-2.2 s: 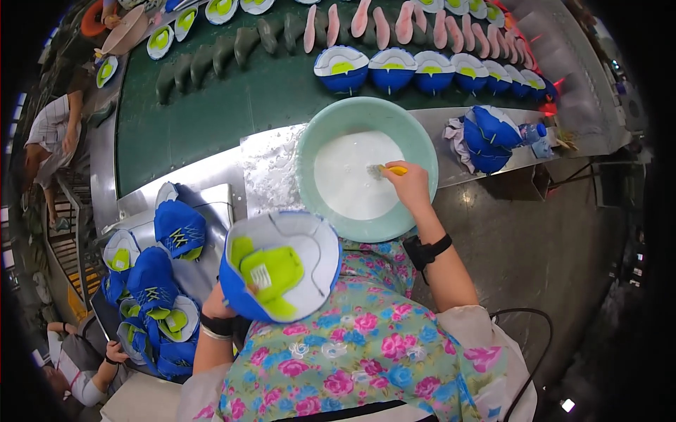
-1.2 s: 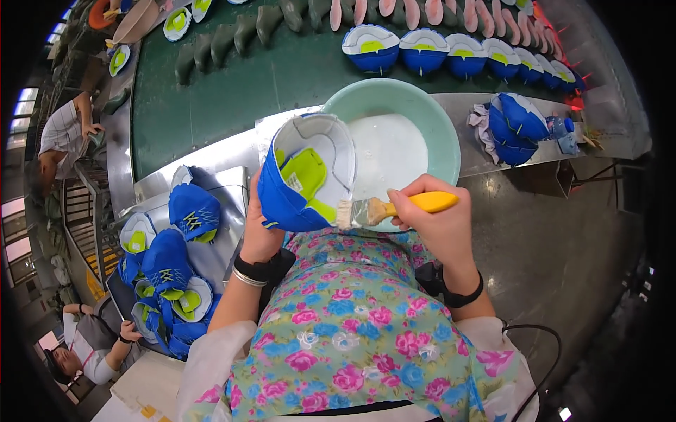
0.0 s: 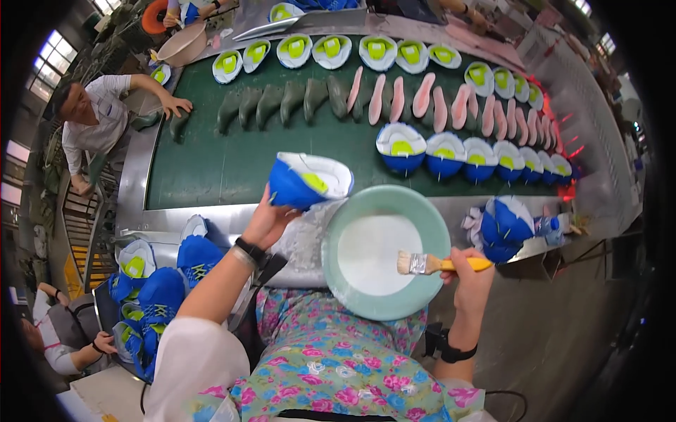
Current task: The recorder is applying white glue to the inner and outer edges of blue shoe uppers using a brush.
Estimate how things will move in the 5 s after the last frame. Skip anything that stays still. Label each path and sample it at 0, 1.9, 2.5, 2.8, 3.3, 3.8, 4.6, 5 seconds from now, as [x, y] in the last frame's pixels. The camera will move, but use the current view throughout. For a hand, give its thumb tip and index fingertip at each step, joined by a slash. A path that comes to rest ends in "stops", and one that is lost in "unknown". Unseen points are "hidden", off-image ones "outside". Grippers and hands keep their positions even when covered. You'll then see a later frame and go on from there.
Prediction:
yellow-handled brush: [441, 264] [383, 266] [408, 250] [373, 254] [384, 300] [371, 260] [355, 252] [395, 246]
blue shoe upper: [309, 181] [382, 154] stops
blue shoe upper: [199, 256] [288, 305] [314, 287] [330, 286] [317, 262] [298, 271] [331, 282] [315, 256]
left hand: [284, 189]/[297, 183] [278, 305]/[267, 272] [285, 296]/[288, 274] [302, 288]/[306, 263] [295, 275]/[286, 242] [287, 265]/[302, 257] [317, 281]/[312, 294] [296, 242]/[305, 232]
right hand: [451, 252]/[449, 262] [367, 255]/[369, 251] [405, 254]/[408, 247] [377, 267]/[376, 254] [382, 286]/[387, 294] [373, 260]/[374, 253] [357, 258]/[358, 254] [401, 233]/[404, 240]

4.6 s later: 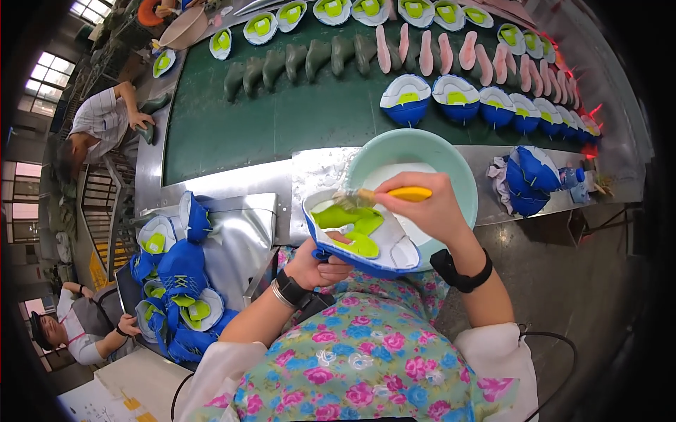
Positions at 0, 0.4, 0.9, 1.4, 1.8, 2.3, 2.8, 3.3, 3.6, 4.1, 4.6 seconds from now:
yellow-handled brush: [382, 196] [426, 193] [455, 176] [441, 156] [356, 238] [366, 251] [421, 203] [393, 196] [392, 208] [393, 210] hidden
blue shoe upper: [357, 234] [341, 220] [422, 100] stops
blue shoe upper: [193, 217] [193, 217] [193, 217] [203, 214] [311, 191] [292, 226] [325, 265] [319, 251] [328, 248] [319, 273] [296, 284]
left hand: [342, 235]/[337, 249] [318, 194]/[328, 184] [345, 136]/[339, 130] [226, 229]/[218, 219] [289, 244]/[308, 227] [306, 235]/[271, 192] [322, 279]/[324, 244] [308, 260]/[315, 239] [314, 260]/[321, 239] [326, 271]/[340, 241] [340, 308]/[358, 288]
right hand: [384, 202]/[386, 198] [432, 179]/[435, 187] [463, 160]/[464, 170] [419, 151]/[419, 149] [342, 251]/[327, 221] [347, 259]/[339, 244] [418, 175]/[415, 181] [407, 190]/[405, 190] [402, 204]/[403, 201] [405, 212]/[403, 205] [412, 211]/[411, 208]

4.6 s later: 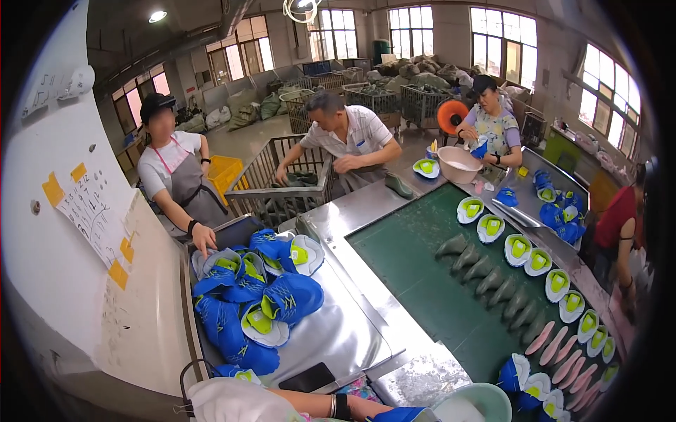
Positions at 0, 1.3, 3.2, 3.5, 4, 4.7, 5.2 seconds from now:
blue shoe upper: [407, 416] outside [442, 399] [422, 414] [471, 370] [511, 372] [511, 372]
blue shoe upper: [292, 298] [292, 298] [292, 298] [292, 298] [292, 298] [292, 298] [329, 297]
left hand: outside outside [440, 394]/[448, 389] [442, 399]/[446, 406] [474, 364]/[477, 367] [375, 329]/[386, 308] [334, 290]/[321, 275]
right hand: outside outside outside outside outside outside [520, 421]/outside

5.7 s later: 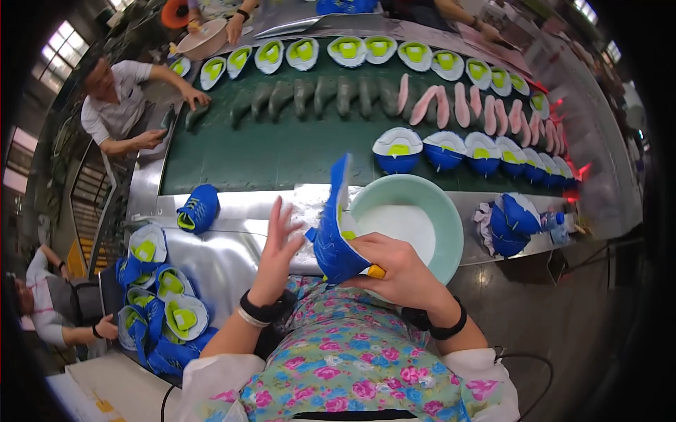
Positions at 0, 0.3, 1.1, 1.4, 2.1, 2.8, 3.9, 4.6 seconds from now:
yellow-handled brush: [372, 271] [385, 260] [430, 233] [420, 235] [435, 245] [442, 247] [413, 218] [404, 254]
blue shoe upper: [336, 227] [322, 253] [341, 261] [360, 262] [347, 237] [347, 231] hidden hidden
blue shoe upper: [198, 208] [198, 208] [198, 208] [198, 208] [198, 208] [198, 208] [219, 183] [331, 294]
left hand: [305, 239]/[308, 210] [311, 272]/[304, 239] [323, 271]/[327, 257] [346, 266]/[347, 249] [330, 245]/[331, 231] [329, 212]/[339, 206] [219, 192]/[222, 188] [319, 311]/[311, 272]
right hand: [346, 289]/[338, 254] [369, 269]/[366, 252] [427, 236]/[429, 230] [420, 241]/[419, 233] [434, 241]/[436, 245] [447, 236]/[447, 241] [385, 215]/[387, 200] [385, 253]/[381, 247]

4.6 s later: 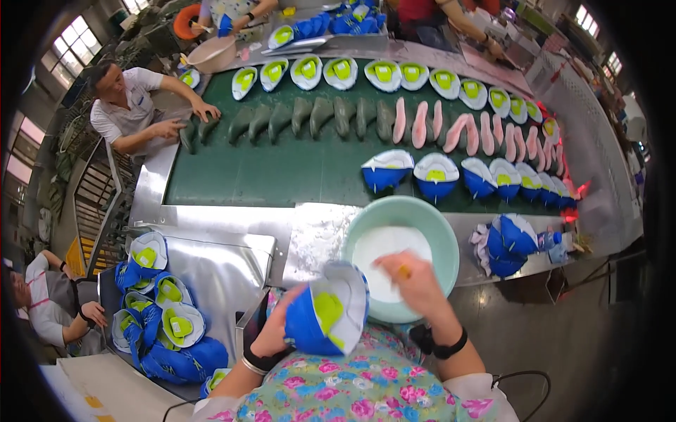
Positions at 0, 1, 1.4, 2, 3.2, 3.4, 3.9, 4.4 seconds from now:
yellow-handled brush: [401, 273] [401, 243] [401, 280] [413, 238] [432, 261] [441, 264] [449, 233] hidden
blue shoe upper: [327, 310] [362, 274] [347, 245] [330, 238] [291, 189] [338, 155] [402, 164] [402, 164]
blue shoe upper: [182, 325] [182, 325] [182, 325] [182, 325] [182, 325] [182, 325] [182, 325] [194, 298]
left hand: [315, 327]/[309, 288] [335, 275]/[343, 263] [328, 259]/[324, 230] [306, 245]/[308, 230] [280, 199]/[287, 191] [326, 171]/[325, 159] [307, 199]/[312, 192] [198, 304]/[196, 313]
right hand: [383, 272]/[379, 266] [407, 253]/[407, 243] [407, 267]/[407, 275] [416, 232]/[418, 235] [436, 245]/[434, 256] [455, 248]/[451, 259] [484, 208]/[469, 226] [430, 189]/[427, 196]

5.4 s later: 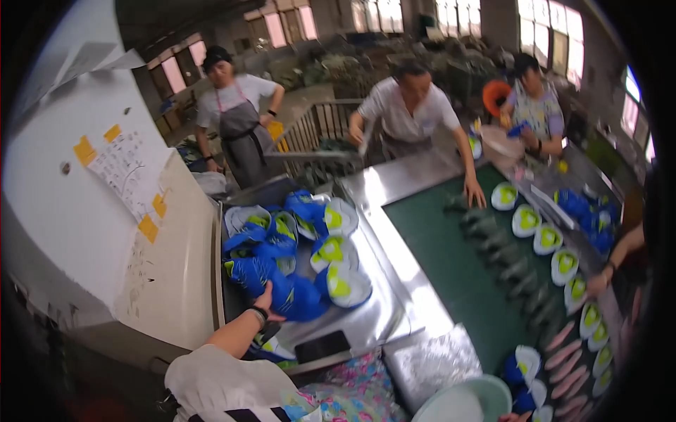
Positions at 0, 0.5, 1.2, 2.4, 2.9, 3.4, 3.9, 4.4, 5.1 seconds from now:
yellow-handled brush: hidden outside outside [461, 372] outside outside outside [473, 413] outside
blue shoe upper: [287, 293] [419, 251] stops
blue shoe upper: hidden [277, 305] [287, 298] [479, 316] [513, 404] [454, 387] [386, 407] [429, 397] [458, 386]
blue shoe upper: hidden hidden hidden hidden [406, 318] [393, 300] stops
left hand: [271, 278]/[273, 295] [293, 312]/[285, 303] [282, 298]/[300, 281] [434, 346]/[446, 344] [372, 337]/[392, 333] [434, 385]/[462, 352] [376, 402]/[395, 399] [421, 384]/[433, 379] [444, 379]/[459, 365]
right hand: [533, 407]/[508, 416] [541, 415]/outside outside [452, 366]/[468, 350] outside/[495, 421] outside/[435, 408] outside [475, 421]/[483, 415] outside

